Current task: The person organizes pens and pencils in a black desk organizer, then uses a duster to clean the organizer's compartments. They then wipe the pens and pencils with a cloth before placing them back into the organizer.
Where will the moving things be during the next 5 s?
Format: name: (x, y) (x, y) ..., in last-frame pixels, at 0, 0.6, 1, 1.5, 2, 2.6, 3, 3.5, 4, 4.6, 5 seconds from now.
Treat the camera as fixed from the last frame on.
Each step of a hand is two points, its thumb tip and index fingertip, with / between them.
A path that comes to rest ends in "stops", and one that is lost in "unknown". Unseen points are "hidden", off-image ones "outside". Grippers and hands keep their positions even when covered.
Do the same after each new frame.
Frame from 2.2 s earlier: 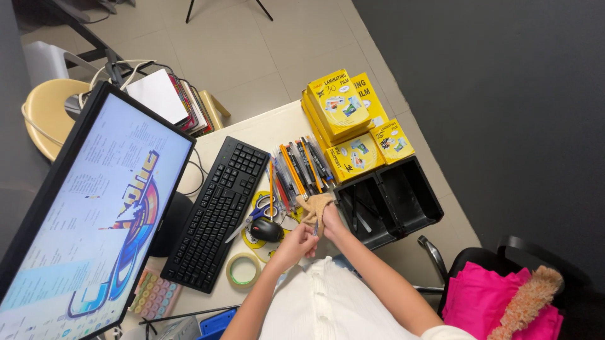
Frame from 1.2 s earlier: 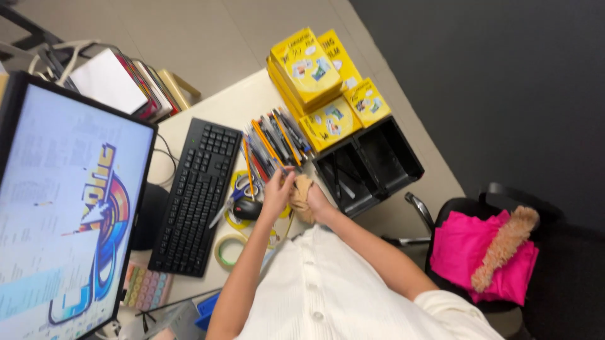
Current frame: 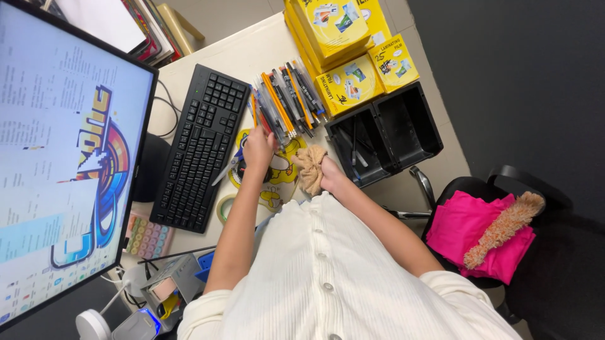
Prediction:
tan cloth: (309, 167) (312, 166) (305, 156) (308, 142) (315, 140) (315, 157) (320, 166) (303, 159) (316, 163) (315, 164) (312, 148)
dark slim pen: hidden (266, 146) (287, 150) (315, 161) (319, 165) (304, 138) (321, 126) (329, 122) hidden hidden hidden
clear ballpoint pen: hidden hidden hidden hidden hidden hidden hidden hidden hidden (273, 128) (306, 150)
left hand: (273, 135)/(264, 133) (271, 148)/(262, 147) (288, 156)/(284, 157) (321, 177)/(317, 182) (324, 179)/(316, 174) (304, 144)/(301, 141) (325, 134)/(322, 131) (335, 123)/(336, 122) (294, 120)/(292, 119) (278, 132)/(266, 135) (310, 155)/(304, 154)
right hand: (312, 149)/(301, 151) (313, 148)/(303, 151) (308, 145)/(295, 146) (315, 127)/(302, 131) (327, 124)/(311, 126) (314, 143)/(305, 141) (325, 137)/(313, 134) (325, 139)/(311, 134) (322, 140)/(309, 144) (323, 141)/(308, 146) (313, 139)/(301, 138)

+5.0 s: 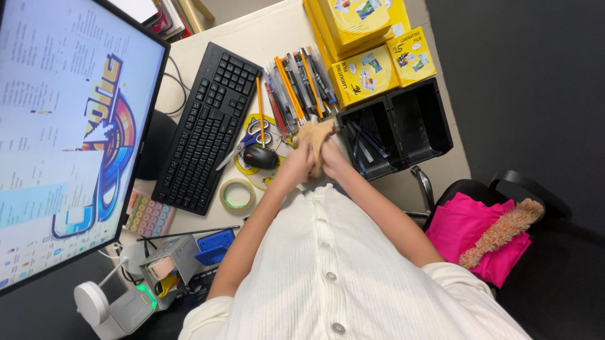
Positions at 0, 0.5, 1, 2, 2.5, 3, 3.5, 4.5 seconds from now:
tan cloth: (316, 140) (324, 134) (320, 144) (311, 153) (317, 155) (312, 151) (317, 132) (316, 154)
clear ballpoint pen: (310, 142) (324, 160) (318, 125) (372, 149) hidden hidden hidden hidden
red pen: hidden hidden hidden hidden (281, 113) (285, 124) (325, 160) (313, 136)
left hand: (314, 146)/(308, 145) (331, 175)/(327, 175) (324, 154)/(313, 153) (357, 159)/(376, 151) (290, 132)/(276, 122) (292, 136)/(283, 138) (323, 174)/(321, 175) (315, 126)/(308, 125)
right hand: (318, 131)/(306, 129) (330, 120)/(322, 119) (324, 130)/(314, 129) (326, 140)/(312, 138) (322, 137)/(310, 139) (323, 138)/(308, 137) (324, 116)/(313, 120) (322, 133)/(308, 130)

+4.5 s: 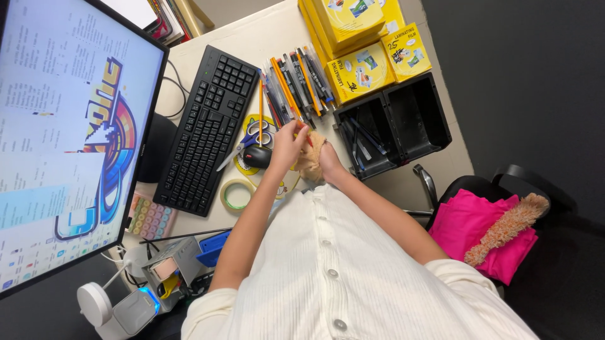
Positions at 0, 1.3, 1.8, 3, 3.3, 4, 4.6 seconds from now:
tan cloth: (310, 156) (313, 158) (312, 159) (318, 136) (313, 143) (315, 157) (314, 162)
red pen: (306, 138) (364, 141) (364, 141) (364, 141) (364, 141) (364, 141) hidden
gray ballpoint pen: hidden (275, 113) (277, 119) (319, 155) (315, 143) (319, 124) (366, 142)
left hand: (307, 128)/(301, 127) (286, 128)/(275, 129) (286, 133)/(275, 133) (323, 167)/(313, 162) (315, 157)/(306, 153) (312, 108)/(313, 110) (316, 120)/(315, 116)
right hand: (316, 136)/(302, 133) (317, 138)/(304, 142) (317, 140)/(303, 143) (324, 126)/(311, 125) (316, 136)/(304, 136) (333, 131)/(315, 127) (323, 136)/(310, 136)

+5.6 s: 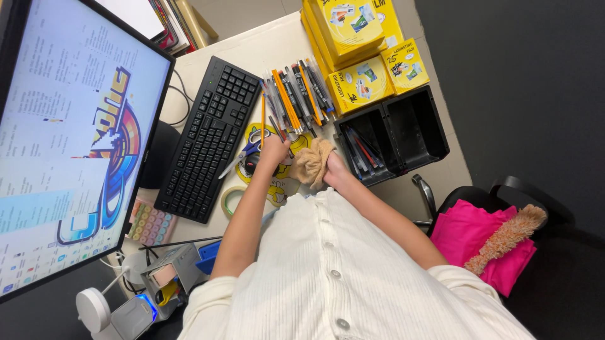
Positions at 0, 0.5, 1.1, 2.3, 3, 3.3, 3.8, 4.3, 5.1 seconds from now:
tan cloth: (313, 161) (311, 136) (320, 135) (316, 175) (316, 161) (317, 160) (319, 140) stops
black pen with white tip: (277, 128) (312, 164) (312, 152) (337, 123) hidden hidden hidden hidden hidden
white pen: hidden hidden hidden hidden (273, 102) (276, 114) (316, 163) (316, 151) (350, 141)
left hand: (288, 143)/(285, 152) (317, 163)/(313, 165) (321, 154)/(311, 157) (342, 129)/(341, 121) (288, 117)/(275, 111) (289, 130)/(279, 131) (318, 175)/(311, 174) (317, 160)/(315, 160) (341, 147)/(345, 138)
right hand: (323, 142)/(310, 143) (313, 126)/(308, 124) (322, 132)/(314, 128) (332, 132)/(316, 134) (325, 139)/(310, 143) (326, 138)/(312, 141) (322, 131)/(310, 133) (326, 127)/(314, 125) (330, 139)/(320, 139)

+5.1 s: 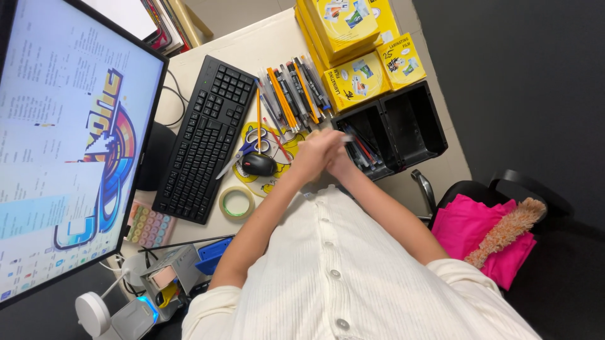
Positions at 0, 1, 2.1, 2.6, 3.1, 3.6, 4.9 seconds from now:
tan cloth: (316, 142) (313, 161) (317, 143) (317, 136) (316, 158) (315, 153) (310, 146)
white pen: (346, 139) (370, 156) (370, 156) (370, 156) (370, 156) hidden hidden
red pencil: (281, 146) (280, 143) (309, 155) (332, 115) (317, 125) (370, 154) (366, 154)
left hand: (337, 145)/(341, 136) (287, 153)/(281, 155) (313, 160)/(308, 173) (307, 137)/(302, 147) (317, 111)/(313, 113) (356, 155)/(367, 139) (312, 174)/(309, 180)

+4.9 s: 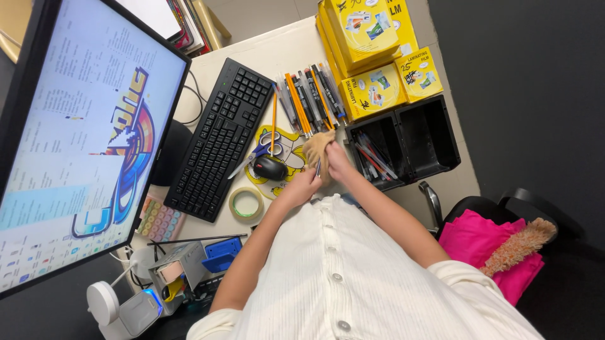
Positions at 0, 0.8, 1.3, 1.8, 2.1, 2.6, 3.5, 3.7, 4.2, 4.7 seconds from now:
tan cloth: (319, 149) (314, 140) (329, 173) (327, 177) (322, 168) (324, 164) (323, 149) (321, 146) (322, 162) (318, 159)
dark pen with blue cap: (319, 168) (320, 118) (354, 132) (377, 152) hidden hidden hidden hidden hidden hidden
clear pen with blue tip: hidden hidden hidden (284, 103) (282, 103) (286, 112) (322, 161) (326, 141) (324, 133) (387, 165)
left hand: (319, 178)/(315, 183) (317, 156)/(313, 154) (349, 142)/(349, 134) (342, 142)/(347, 135) (291, 117)/(282, 110) (296, 121)/(289, 122) (326, 169)/(321, 171) (326, 162)/(317, 162) (328, 132)/(327, 131) (375, 164)/(382, 157)
right hand: (326, 138)/(316, 135) (318, 144)/(311, 136) (332, 140)/(321, 140) (335, 144)/(320, 145) (327, 149)/(315, 151) (332, 145)/(318, 145) (330, 139)/(320, 137) (326, 143)/(318, 138) (330, 146)/(318, 142) (369, 157)/(374, 154)

